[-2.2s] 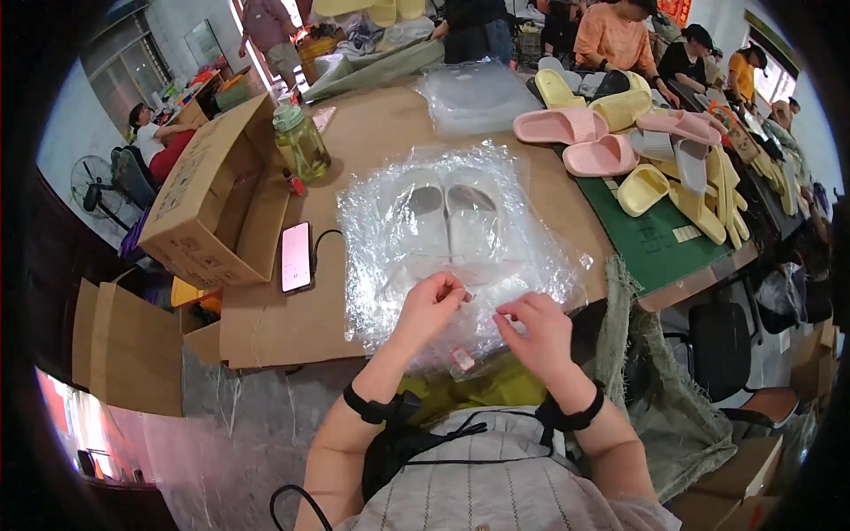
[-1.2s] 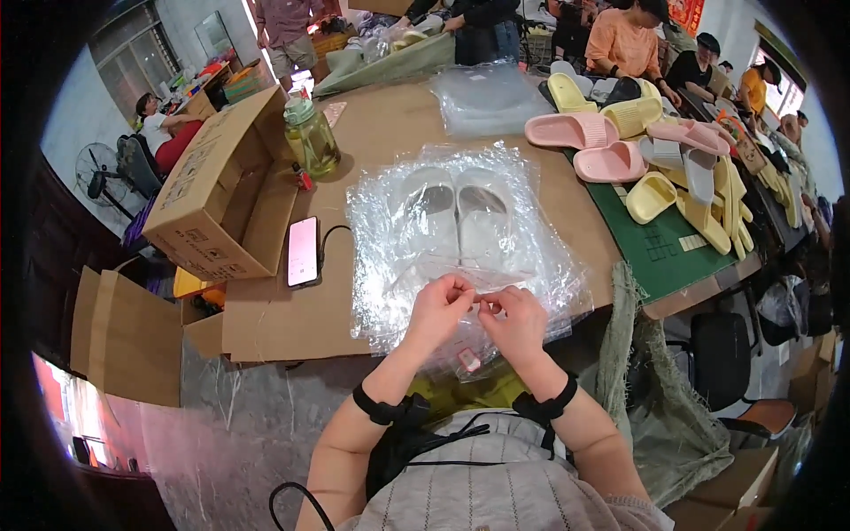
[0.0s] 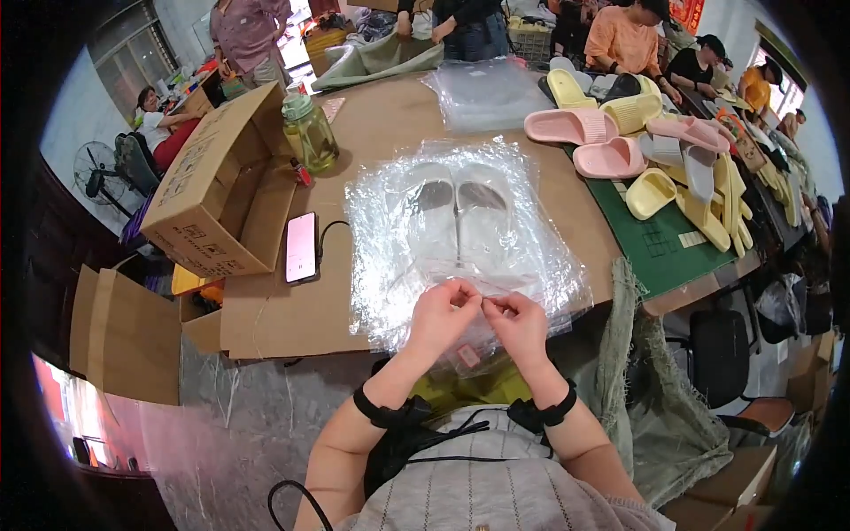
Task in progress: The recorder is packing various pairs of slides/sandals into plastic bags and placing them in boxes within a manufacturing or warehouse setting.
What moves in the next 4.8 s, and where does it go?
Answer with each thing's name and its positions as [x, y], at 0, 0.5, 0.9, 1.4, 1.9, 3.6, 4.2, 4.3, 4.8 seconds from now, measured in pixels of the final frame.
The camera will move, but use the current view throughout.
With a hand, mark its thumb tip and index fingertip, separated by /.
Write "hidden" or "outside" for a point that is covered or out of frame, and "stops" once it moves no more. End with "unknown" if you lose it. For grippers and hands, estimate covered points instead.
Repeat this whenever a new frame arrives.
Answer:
left hand: [474, 299]/[470, 296] [476, 302]/[472, 300] [472, 301]/[470, 299] [471, 302]/[471, 300] [468, 297]/[467, 295] [462, 292]/[461, 291] stops

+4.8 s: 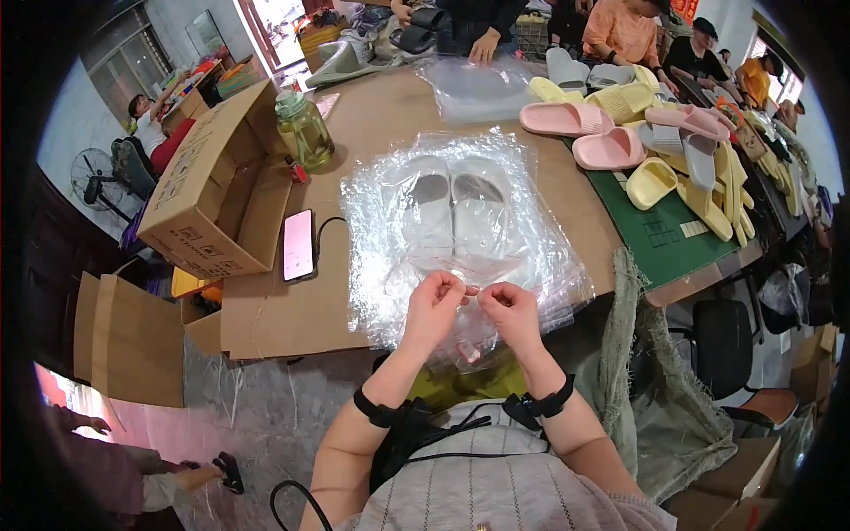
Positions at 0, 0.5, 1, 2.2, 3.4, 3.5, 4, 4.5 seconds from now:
small piece of tape: [475, 293] [476, 293] [479, 291] [412, 389] [385, 403] [383, 401] [385, 398] hidden
left hand: [460, 283]/[461, 285] [455, 277]/[459, 281] [458, 273]/[463, 278] [235, 189]/[252, 180] unknown
right hand: [482, 294]/[480, 298] [482, 294]/[481, 296] [484, 292]/[484, 293] [418, 393]/[422, 388] [391, 408]/[397, 402] [391, 407]/[395, 401] [390, 400]/[396, 395] [387, 401]/[390, 396]

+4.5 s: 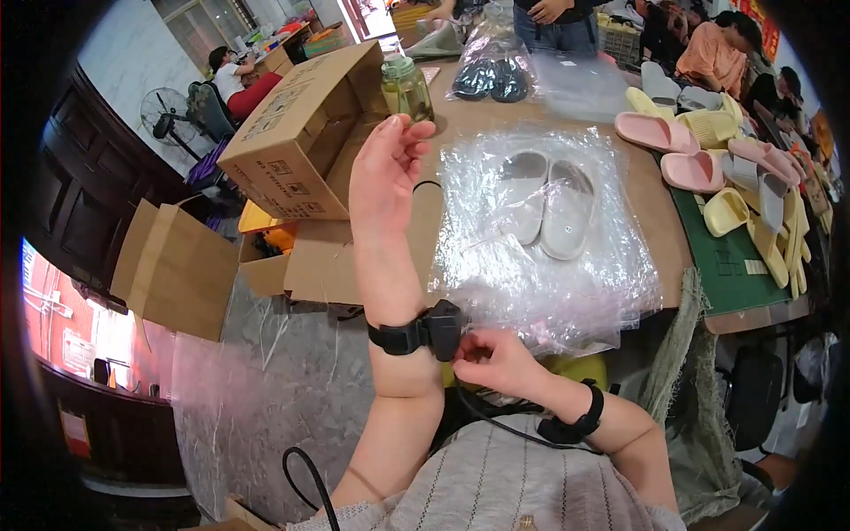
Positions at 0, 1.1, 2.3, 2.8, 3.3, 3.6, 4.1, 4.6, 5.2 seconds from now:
left hand: [390, 122]/[405, 119] [385, 131]/[400, 127] [376, 135]/[388, 128] [403, 137]/[415, 132] [405, 139]/[416, 134] [411, 145]/[422, 141] [427, 165]/[436, 168] [481, 268]/[500, 244] [478, 304]/[495, 294]
right hand: [453, 365]/[456, 361] [457, 367]/[444, 372] [460, 364]/[457, 361] [452, 377]/[454, 375] [457, 365]/[447, 371] [456, 362]/[446, 373] [501, 420]/[475, 388] [603, 285]/[597, 270] [623, 307]/[611, 290]

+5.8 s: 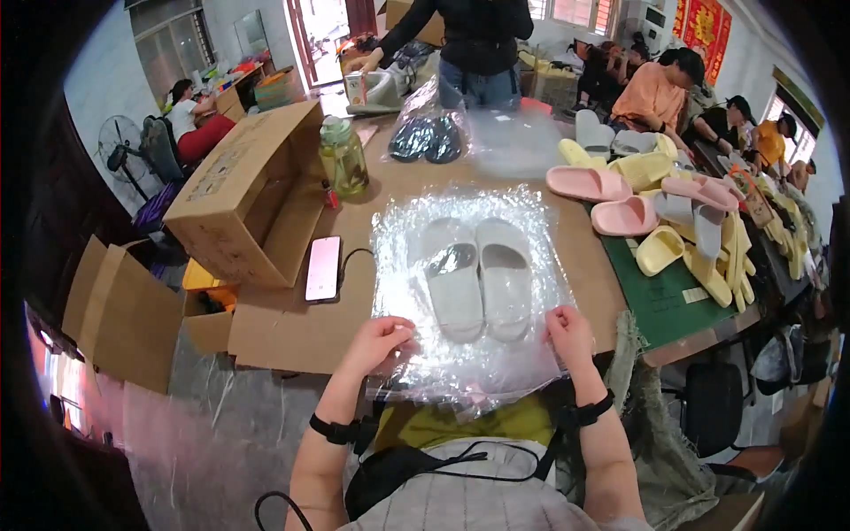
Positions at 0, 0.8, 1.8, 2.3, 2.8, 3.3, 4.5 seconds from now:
left hand: [409, 332]/[412, 327] [451, 363]/[466, 340] [446, 365]/[463, 341] [446, 365]/[464, 344] [445, 368]/[462, 344] [442, 365]/[452, 334] [439, 363]/[444, 328]
right hand: [549, 313]/[549, 320] [555, 312]/[565, 301] [488, 359]/[502, 310] [536, 341]/[550, 311] [463, 265]/[487, 262] [489, 262]/[498, 263] [658, 363]/[660, 368]

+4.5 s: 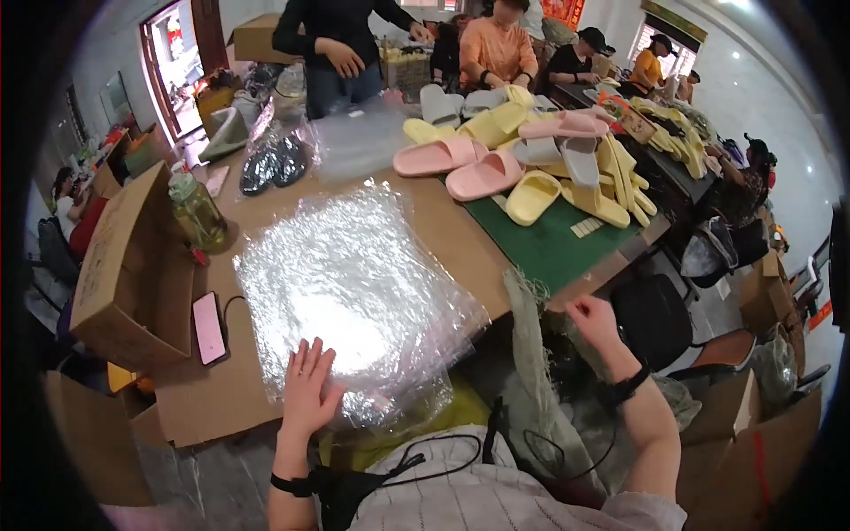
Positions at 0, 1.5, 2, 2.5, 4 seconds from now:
pink slide: [485, 175] [508, 264] [487, 231] [490, 218] [442, 265]
pink slide: [438, 157] [438, 157] [438, 157] [438, 157] [396, 291]
right hand: [567, 307]/[572, 311] [489, 319]/[496, 295] [450, 216]/[479, 214] [458, 191]/[478, 209] [432, 274]/[434, 277]

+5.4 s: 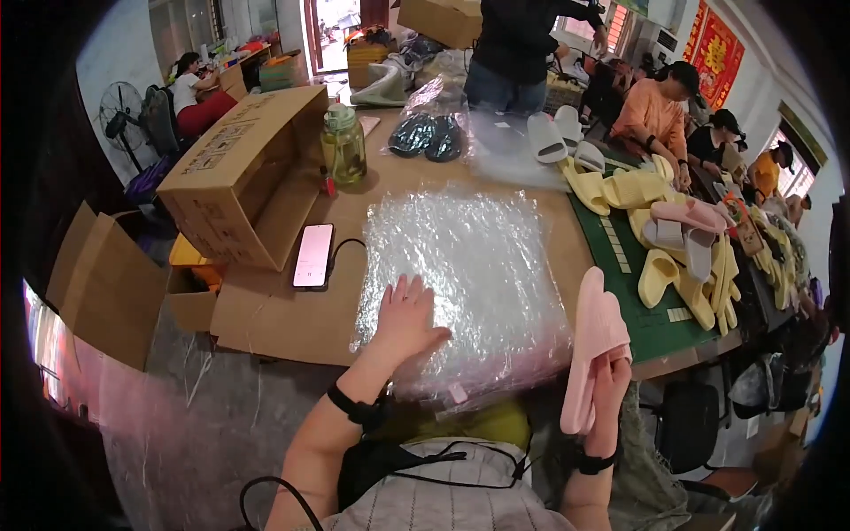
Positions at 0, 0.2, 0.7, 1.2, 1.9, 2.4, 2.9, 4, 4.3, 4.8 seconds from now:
pink slide: [607, 342] [602, 353] [572, 359] [535, 378] [510, 320] [495, 277] [496, 285] stops
pink slide: [584, 349] [572, 362] [529, 386] [491, 411] [454, 316] [442, 271] stops
left hand: [447, 334]/[429, 290] [455, 339]/[440, 292] [441, 346]/[441, 331] [452, 334]/[453, 325] [478, 364]/[490, 350] [448, 357]/[453, 334] [416, 365]/[413, 324] [384, 366]/[389, 352] [389, 382]/[396, 367] [377, 349]/[377, 340]
right hand: [603, 345]/[599, 359] [589, 364]/[587, 364] [553, 393]/[555, 380] [519, 409]/[526, 402] [481, 327]/[492, 333] [466, 318]/[480, 294] [540, 355]/[556, 327] [549, 372]/[544, 351] [543, 368]/[544, 361] [544, 349]/[537, 347]

